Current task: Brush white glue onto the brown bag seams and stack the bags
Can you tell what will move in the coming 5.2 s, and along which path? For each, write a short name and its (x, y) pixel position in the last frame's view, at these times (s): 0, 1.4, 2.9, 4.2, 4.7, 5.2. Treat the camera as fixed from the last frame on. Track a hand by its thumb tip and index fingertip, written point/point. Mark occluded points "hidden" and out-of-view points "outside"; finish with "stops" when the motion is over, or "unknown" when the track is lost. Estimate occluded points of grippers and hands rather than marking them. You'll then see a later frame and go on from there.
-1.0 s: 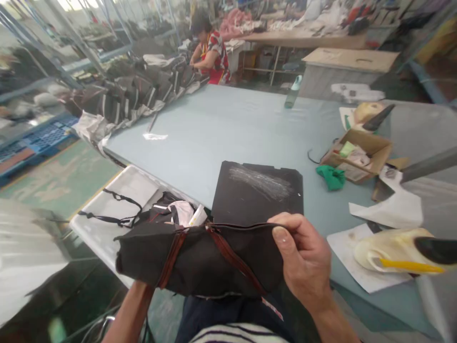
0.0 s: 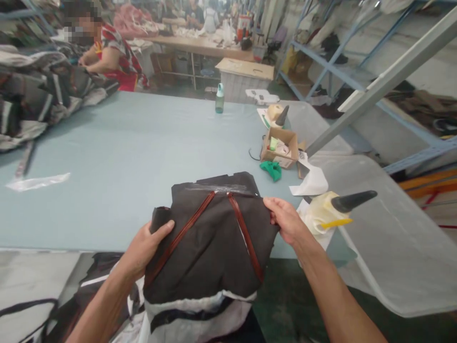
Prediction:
dark brown bag with reddish seams and white lining: (211, 252) (210, 218) (211, 216) (208, 220) stops
yellow-handled glue brush: (333, 224) (333, 224) (333, 224) (355, 239) (351, 236) (340, 224)
left hand: (176, 221)/(172, 227) (199, 185)/(194, 190) (229, 211)/(217, 195) unknown
right hand: (261, 198)/(264, 210) (257, 215)/(246, 217) (290, 230)/(287, 233) (351, 232)/(344, 236) (350, 231)/(343, 232) (337, 218)/(330, 219)

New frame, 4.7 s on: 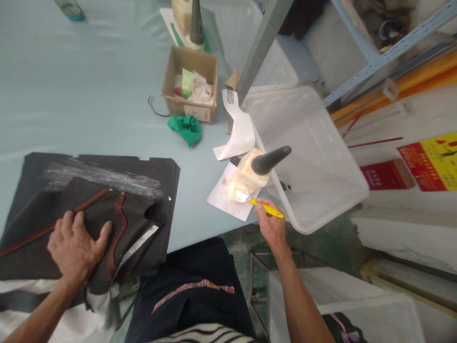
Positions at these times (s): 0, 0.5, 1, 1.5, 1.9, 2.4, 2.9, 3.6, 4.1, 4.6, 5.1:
yellow-handled glue brush: (263, 206) (239, 208) (121, 175) (138, 181) (138, 176) (35, 185) (27, 184) (23, 183) (38, 185) (55, 188) (70, 199)
left hand: (110, 223)/(83, 209) (109, 226)/(84, 216) (101, 219)/(75, 211) (138, 218)/(110, 202) (135, 222)/(99, 207) (113, 229)/(79, 219) (102, 227)/(93, 219) (103, 227)/(92, 220) (106, 227)/(89, 220) (107, 227)/(86, 219) (109, 227)/(84, 218)
right hand: (260, 204)/(257, 202) (237, 202)/(234, 202) (130, 168)/(141, 172) (148, 174)/(155, 178) (145, 167)/(150, 173) (34, 180)/(56, 184) (30, 182)/(48, 184) (23, 178)/(42, 185) (40, 182)/(58, 190) (61, 187)/(72, 194) (74, 199)/(85, 204)

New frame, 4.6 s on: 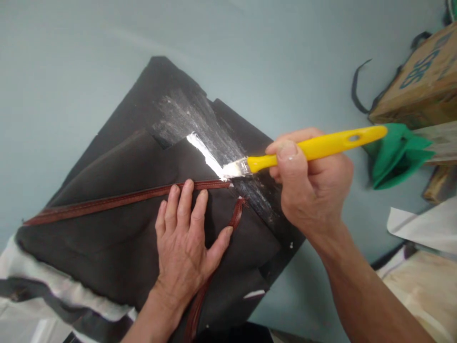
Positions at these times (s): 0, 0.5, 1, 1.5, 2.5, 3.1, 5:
dark brown bag with reddish seams and white lining: (146, 238) (146, 238) (146, 238) (146, 238) (146, 238) (146, 238) (167, 263)
yellow-handled glue brush: (303, 152) (292, 188) (325, 218) (356, 277) (400, 284) (357, 253) hidden
left hand: (223, 223)/(206, 192) (223, 223)/(207, 190) (227, 225)/(210, 190) (229, 226)/(209, 188) (262, 287)/(239, 225) (241, 271)/(239, 253) (131, 326)/(170, 266)
right hand: (277, 146)/(263, 165) (276, 182)/(263, 194) (297, 208)/(284, 215) (323, 261)/(316, 269) (380, 270)/(352, 267) (344, 240)/(322, 241) unknown

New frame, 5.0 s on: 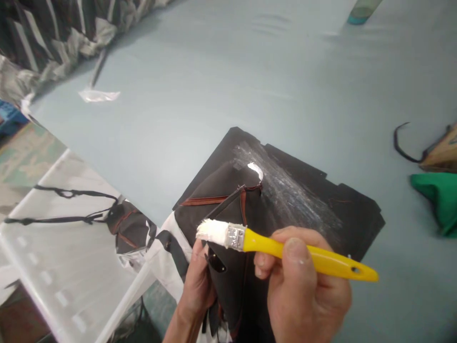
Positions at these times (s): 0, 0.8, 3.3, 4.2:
dark brown bag with reddish seams and white lining: (218, 238) (217, 233) (222, 230) (188, 268)
yellow-handled glue brush: (286, 251) (289, 258) (280, 202) (245, 205)
left hand: (207, 245)/(222, 235) (207, 243)/(218, 226) (197, 237)/(222, 224) (221, 258)/(221, 235)
right hand: (288, 232)/(271, 244) (268, 228)/(262, 227) (305, 208)/(286, 206) (277, 213)/(255, 209)

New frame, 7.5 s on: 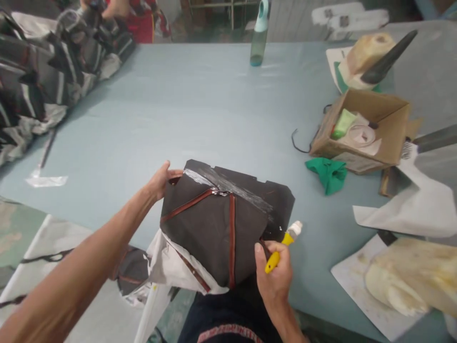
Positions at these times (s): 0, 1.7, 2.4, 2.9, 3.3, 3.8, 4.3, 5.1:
yellow-handled glue brush: (282, 248) hidden (240, 197) (241, 196) (253, 199) (247, 197) (258, 197) (271, 192)
left hand: (167, 151)/(175, 164) (245, 230)/(236, 205) (246, 229)/(237, 205) (246, 228)/(237, 204) (245, 227)/(238, 205) (244, 226)/(238, 206) stops

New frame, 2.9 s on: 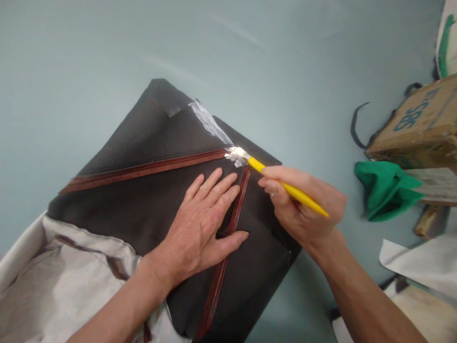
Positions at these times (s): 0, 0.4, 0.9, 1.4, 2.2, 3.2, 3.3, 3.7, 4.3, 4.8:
yellow-handled glue brush: (278, 181) (313, 199) (303, 188) (314, 194) (342, 194) (407, 261) (386, 243) (350, 234) (381, 252) (326, 189)
left hand: (243, 232)/(241, 188) (242, 229)/(242, 190) (241, 228)/(241, 192) (239, 224)/(241, 192) (241, 222)/(246, 192) (239, 218)/(244, 193) (238, 218)/(243, 194) (238, 218)/(243, 194) (232, 218)/(241, 195) (229, 221)/(238, 196)
right hand: (267, 184)/(261, 181) (284, 193)/(276, 192) (281, 183)/(268, 184) (305, 189)/(293, 188) (336, 186)/(316, 185) (386, 252)/(373, 240) (363, 234)/(350, 226) (340, 223)/(324, 221) (370, 239)/(347, 235) (297, 170)/(281, 171)

